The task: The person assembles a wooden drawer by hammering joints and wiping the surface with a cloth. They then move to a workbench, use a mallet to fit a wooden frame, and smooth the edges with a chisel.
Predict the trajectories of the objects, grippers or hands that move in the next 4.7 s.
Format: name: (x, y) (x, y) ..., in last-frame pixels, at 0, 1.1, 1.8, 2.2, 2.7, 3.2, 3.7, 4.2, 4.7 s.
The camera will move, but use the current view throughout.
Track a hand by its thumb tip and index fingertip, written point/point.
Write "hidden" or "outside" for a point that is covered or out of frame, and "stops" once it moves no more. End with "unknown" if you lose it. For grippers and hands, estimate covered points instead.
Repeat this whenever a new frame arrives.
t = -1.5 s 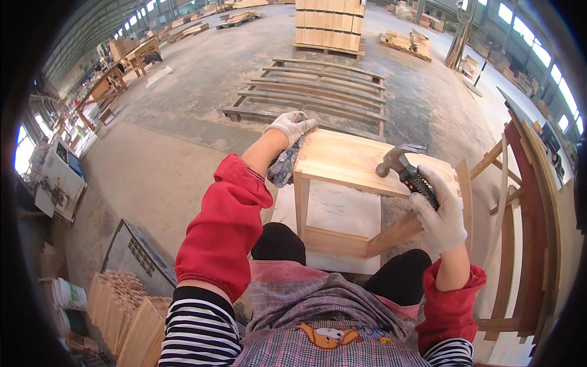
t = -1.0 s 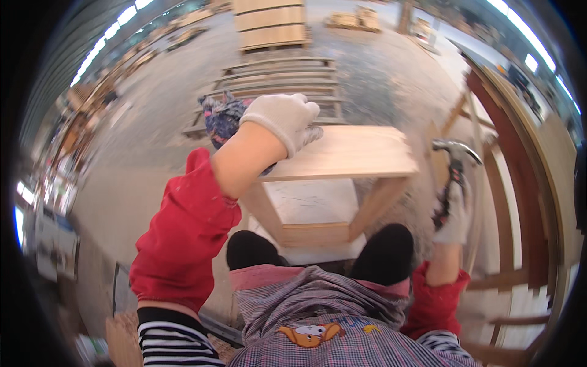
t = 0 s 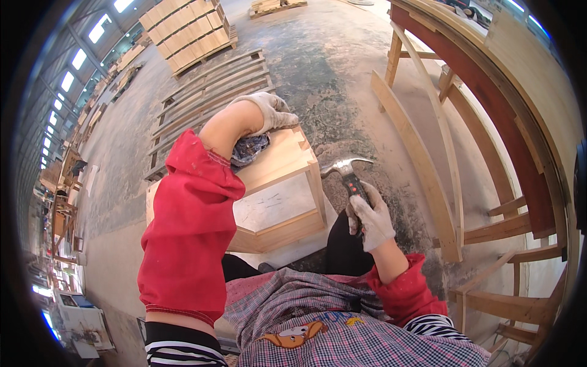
claw hammer: (351, 182) (310, 210) (316, 241) (243, 264) (237, 291) (253, 280) (252, 276) (213, 310) outside
blue patterned cloth: (248, 149) (202, 155) (174, 188) (135, 300) outside outside outside outside outside
left hand: (295, 122)/(284, 119) (313, 141)/(292, 108) (272, 190)/(260, 186) (156, 291)/(153, 295) outside outside outside (220, 307)/(218, 304) outside
right hand: (354, 197)/(353, 184) (303, 202)/(304, 210) (311, 244)/(313, 244) (251, 280)/(248, 264) (245, 301)/(242, 286) (261, 288)/(257, 273) (260, 286)/(256, 271) (243, 324)/(228, 302) (301, 260)/(296, 255)

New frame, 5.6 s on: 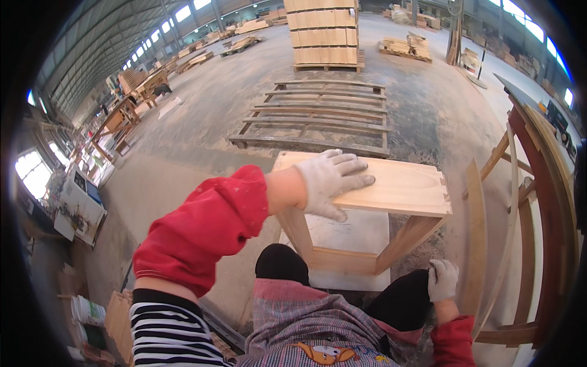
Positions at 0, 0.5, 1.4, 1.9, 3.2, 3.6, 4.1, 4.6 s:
wooden drawer frame: hidden hidden hidden hidden hidden (543, 241) (563, 234) hidden
left hand: (342, 217)/(371, 176) (350, 225)/(371, 199) (353, 246)/(374, 203) (367, 236)/(369, 227) (571, 207)/(559, 214) (523, 115)/(520, 117) (524, 117)/(523, 119) (572, 143)/(572, 145)
right hand: (433, 269)/(433, 263) (413, 270)/(412, 266) (431, 303)/(425, 299) (462, 349)/(461, 346) unknown

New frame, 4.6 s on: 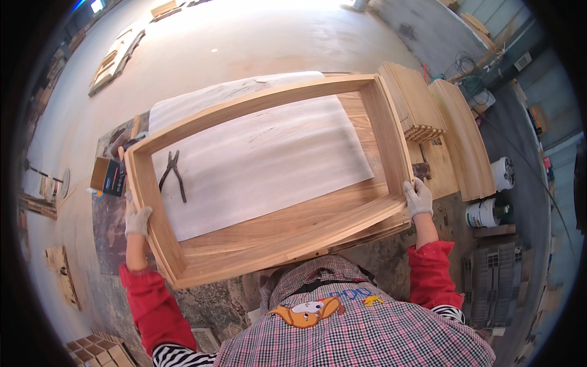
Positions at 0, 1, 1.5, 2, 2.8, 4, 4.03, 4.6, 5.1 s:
wooden drawer frame: (271, 174) (280, 182) (286, 173) hidden hidden hidden hidden hidden hidden
left hand: (148, 209)/(145, 196) (172, 189)/(179, 189) (200, 322)/(201, 315) (222, 341)/(222, 336) (137, 347)/(138, 344) (76, 263)/(77, 260) (75, 261)/(76, 259) (55, 209)/(57, 212) (54, 180)/(56, 182)
right hand: (405, 183)/(405, 181) (412, 186)/(417, 180) (393, 149)/(399, 135) (140, 284)/(132, 281) (88, 304)/(90, 304) (56, 212)/(60, 210) (56, 209)/(59, 207) (55, 166)/(59, 164) (57, 136)/(60, 136)

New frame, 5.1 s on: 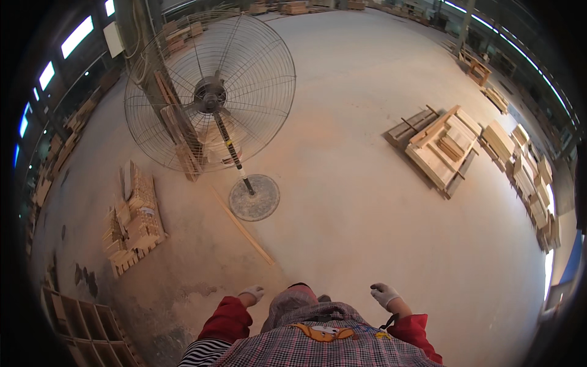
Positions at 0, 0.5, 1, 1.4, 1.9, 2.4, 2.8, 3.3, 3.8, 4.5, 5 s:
left hand: (263, 292)/(262, 290) (265, 252)/(263, 255) (280, 223)/(281, 228) (324, 255)/(327, 256) (340, 206)/(340, 209) (391, 177)/(391, 179) (382, 166)/(382, 169) (378, 161)/(379, 165) (377, 165)/(377, 169) (381, 168)/(381, 171) (380, 173)/(379, 175)
right hand: (372, 291)/(372, 287) (363, 200)/(362, 201) (342, 142)/(341, 144) (298, 123)/(296, 125) unknown

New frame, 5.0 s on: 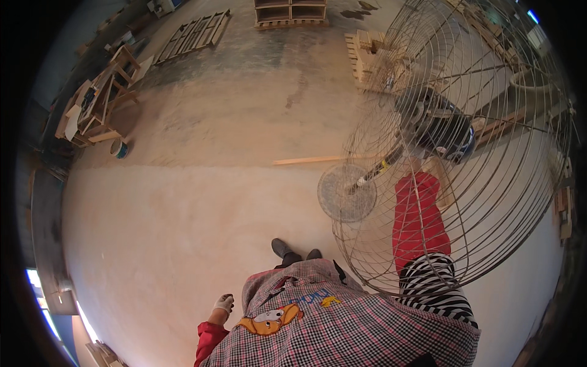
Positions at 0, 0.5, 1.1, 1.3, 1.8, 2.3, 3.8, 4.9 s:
left hand: (231, 296)/(232, 295) (231, 295)/(232, 294) (235, 297)/(235, 296) (235, 293)/(236, 293) (238, 286)/(238, 285) (216, 254)/(217, 254) (145, 132)/(146, 134) (123, 70)/(124, 71)

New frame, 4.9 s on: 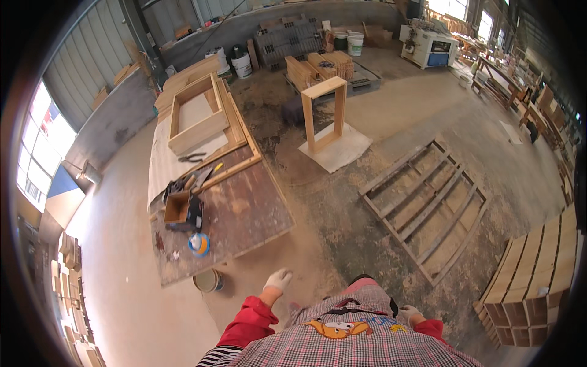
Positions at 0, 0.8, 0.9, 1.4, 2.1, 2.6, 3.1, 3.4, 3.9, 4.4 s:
wooden drawer frame: (197, 112) (197, 112) (197, 112) (197, 109) (198, 116) (203, 124) (197, 115) (199, 115) stops
left hand: (289, 275)/(290, 272) (261, 179)/(261, 177) (256, 151)/(256, 149) (219, 96)/(210, 93) (222, 98)/(213, 105) (220, 95)/(212, 100) stops
right hand: (396, 311)/(398, 310) (336, 132)/(336, 133) (328, 129)/(328, 129) (294, 101)/(295, 104) (214, 72)/(213, 72) (207, 88)/(204, 90) (212, 82)/(210, 85) (220, 84)/(215, 83) (219, 83)/(215, 83) (224, 87)/(219, 87)

